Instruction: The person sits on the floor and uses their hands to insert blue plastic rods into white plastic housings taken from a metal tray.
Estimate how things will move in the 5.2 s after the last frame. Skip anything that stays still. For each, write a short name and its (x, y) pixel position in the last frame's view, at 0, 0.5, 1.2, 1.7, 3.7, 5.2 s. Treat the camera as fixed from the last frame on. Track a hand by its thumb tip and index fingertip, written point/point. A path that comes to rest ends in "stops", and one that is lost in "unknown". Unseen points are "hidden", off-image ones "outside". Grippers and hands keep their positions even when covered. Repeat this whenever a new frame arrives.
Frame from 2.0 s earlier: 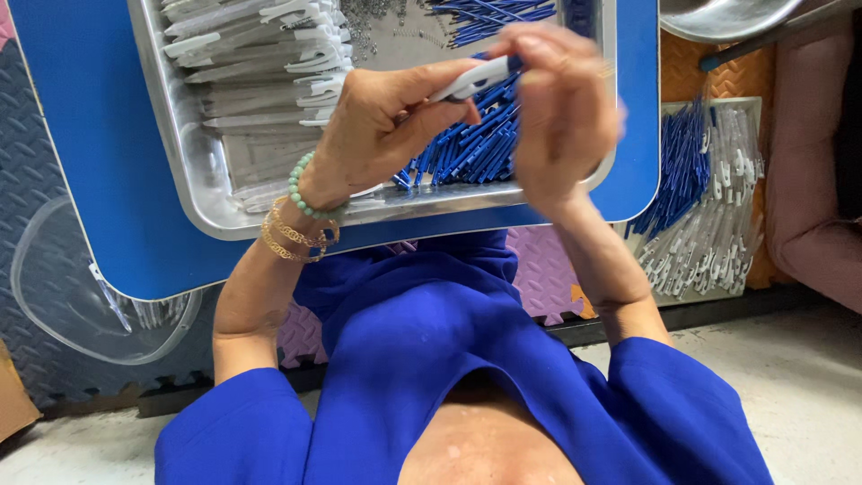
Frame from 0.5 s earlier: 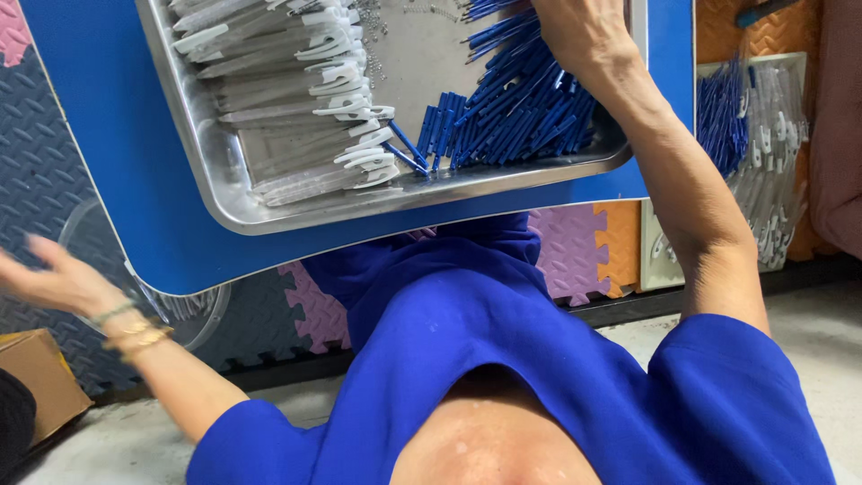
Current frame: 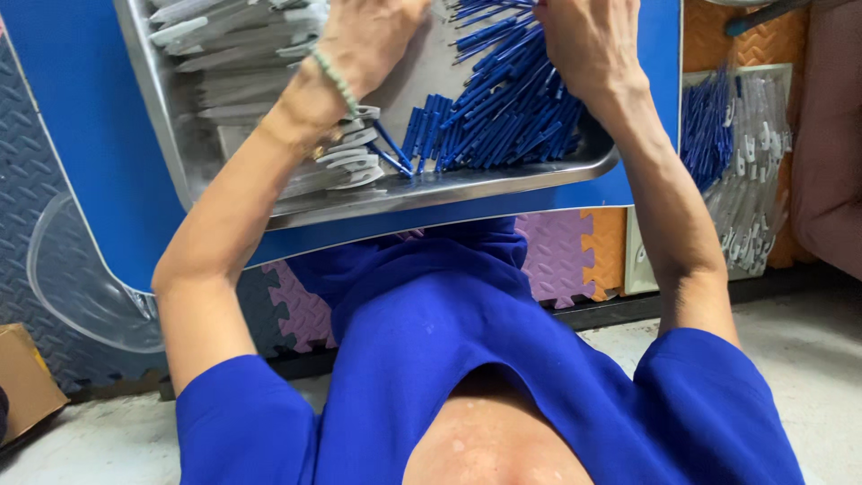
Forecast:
thin blue ink refill: hidden (486, 25) (467, 27) (474, 25) hidden hidden
white pen housing with clip: hidden hidden hidden hidden (368, 39) (414, 44)

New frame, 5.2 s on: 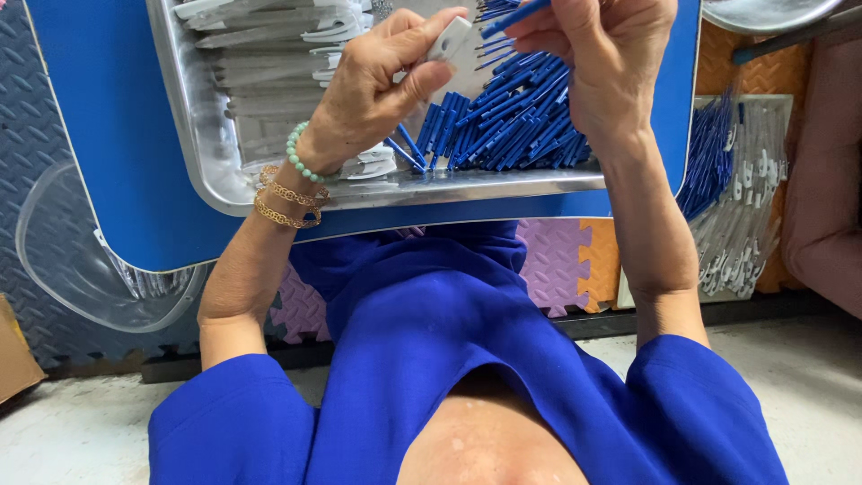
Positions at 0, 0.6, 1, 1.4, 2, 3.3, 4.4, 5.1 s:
white pen housing with clip: (448, 40) (459, 57) (461, 55) (464, 48) (464, 48) (461, 49) (471, 53) (483, 25)
blue plastic rod: (516, 16) (512, 22) (509, 20) (511, 21) (508, 26) (511, 24) (514, 33) outside
left hand: (446, 69)/(460, 13) (454, 88)/(472, 38) (453, 90)/(472, 41) (463, 84)/(477, 46) (458, 78)/(474, 48) (459, 78)/(471, 51) (468, 79)/(481, 48) (473, 54)/(492, 27)
right hand: outside/(541, 4) outside outside/(530, 3) outside/(525, 2) (527, 2)/(519, 18) outside/(544, 10) (530, 14)/(526, 22) outside

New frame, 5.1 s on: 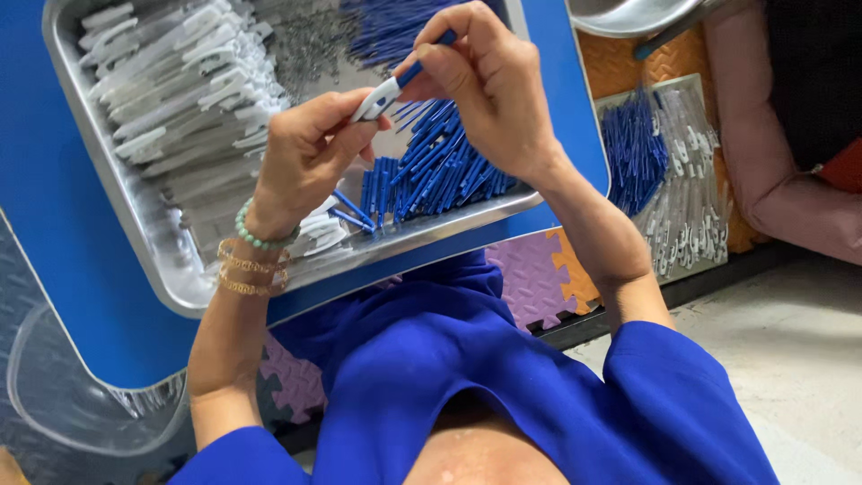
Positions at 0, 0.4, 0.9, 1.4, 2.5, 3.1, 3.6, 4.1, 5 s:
white pen housing with clip: (374, 102) (371, 104) (378, 106) (390, 97) (394, 96) (296, 111) hidden hidden hidden
blue plastic rod: (424, 58) (428, 60) (429, 69) (432, 67) (419, 78) hidden hidden hidden hidden
left hand: (374, 127)/(384, 102) (372, 126)/(382, 98) (379, 129)/(390, 103) (392, 124)/(402, 97) (396, 123)/(402, 93) (278, 131)/(292, 113) outside/(20, 366) unknown
right hand: (427, 52)/(424, 49) (425, 56)/(430, 51) (422, 73)/(429, 63) (450, 50)/(428, 64) (431, 87)/(409, 71) (463, 55)/(454, 54) unknown

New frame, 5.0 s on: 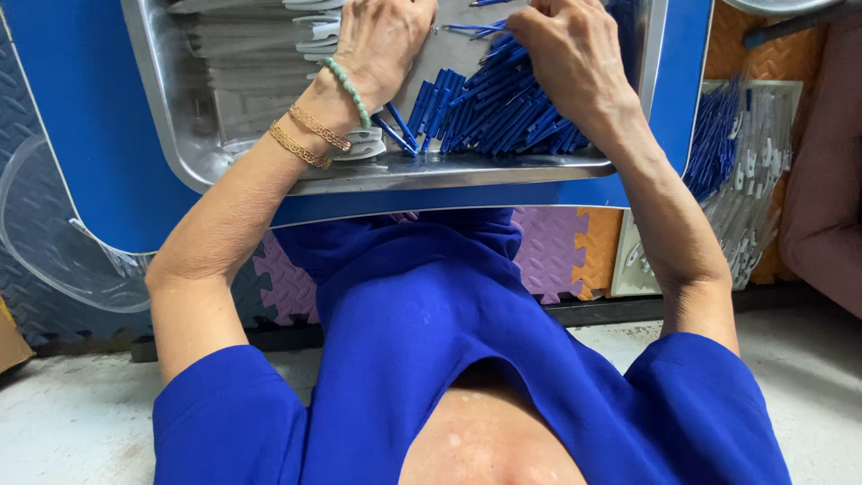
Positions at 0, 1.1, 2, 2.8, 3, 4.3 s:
thin blue ink refill: (480, 28) (461, 21) (490, 15) outside outside hidden
white pen housing with clip: hidden hidden (322, 46) outside outside outside
left hand: (384, 11)/(409, 16) outside (311, 64)/(323, 28) outside outside outside
right hand: (513, 27)/(515, 20) (498, 33)/(490, 29) (518, 33)/(508, 27) outside outside outside/(706, 0)

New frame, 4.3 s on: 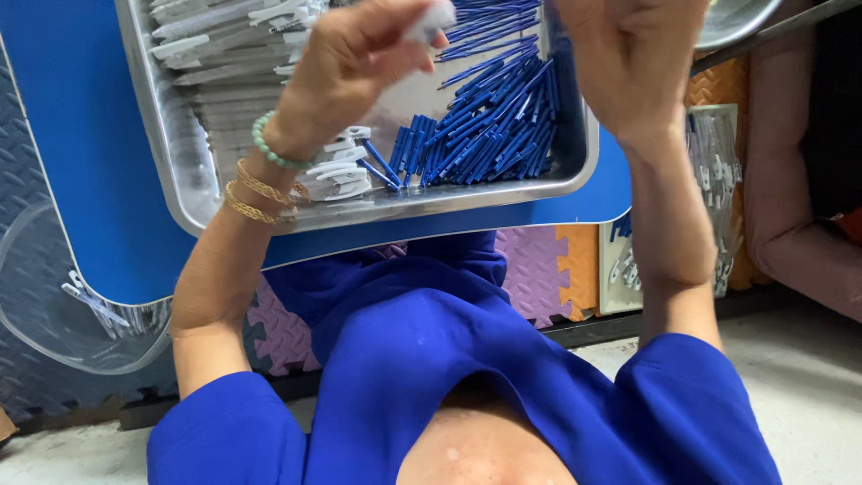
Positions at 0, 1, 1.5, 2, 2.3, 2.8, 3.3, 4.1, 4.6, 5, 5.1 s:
white pen housing with clip: (427, 24) (396, 27) (399, 28) (435, 34) (435, 42) (434, 42) (439, 53) (448, 54) (450, 43) (456, 55) (455, 56)
blue plastic rod: hidden (461, 66) (478, 59) (505, 8) (498, 14) (494, 17) (495, 30) (507, 28) (484, 28) (494, 41) (494, 42)
left hand: (430, 54)/outside (433, 56)/(435, 23) (451, 52)/(452, 45) (449, 66)/(454, 24) (444, 65)/(454, 32) (434, 69)/(450, 34) (440, 76)/(449, 38) (451, 78)/(458, 41) (453, 74)/(462, 31) (454, 82)/(466, 40) (455, 86)/(465, 41)
right hand: outside/(619, 48) (479, 72)/(466, 57) (466, 74)/(466, 52) outside/(535, 4) outside/(520, 12) outside/(513, 24) outside/(511, 31) (491, 19)/(519, 14) (491, 41)/(475, 18) (505, 24)/(491, 26) (508, 23)/(489, 23)

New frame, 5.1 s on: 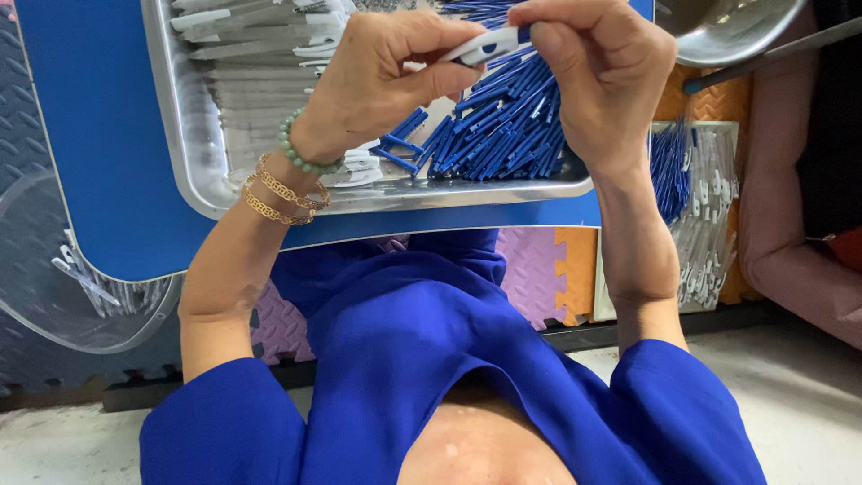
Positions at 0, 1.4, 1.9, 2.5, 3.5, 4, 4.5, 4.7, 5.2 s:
white pen housing with clip: (482, 47) (481, 55) (476, 54) (477, 64) (481, 62) (476, 68) (452, 61) (458, 70) (452, 69)
blue plastic rod: (525, 34) (533, 33) (531, 38) (534, 49) (548, 46) (526, 54) (557, 46) (538, 43) (515, 48)
left hand: (480, 77)/(493, 32) (479, 87)/(495, 51) (471, 80)/(485, 42) (475, 88)/(484, 55) (476, 88)/(485, 55) (472, 91)/(480, 57) (450, 84)/(457, 55) (451, 89)/(459, 60) (445, 85)/(458, 59)
right hand: (542, 15)/(522, 15) (560, 17)/(550, 11) (562, 23)/(554, 20) (564, 35)/(559, 32) (583, 27)/(578, 35) (548, 40)/(550, 35) outside/(628, 36) outside/(603, 43) (551, 20)/(559, 24)

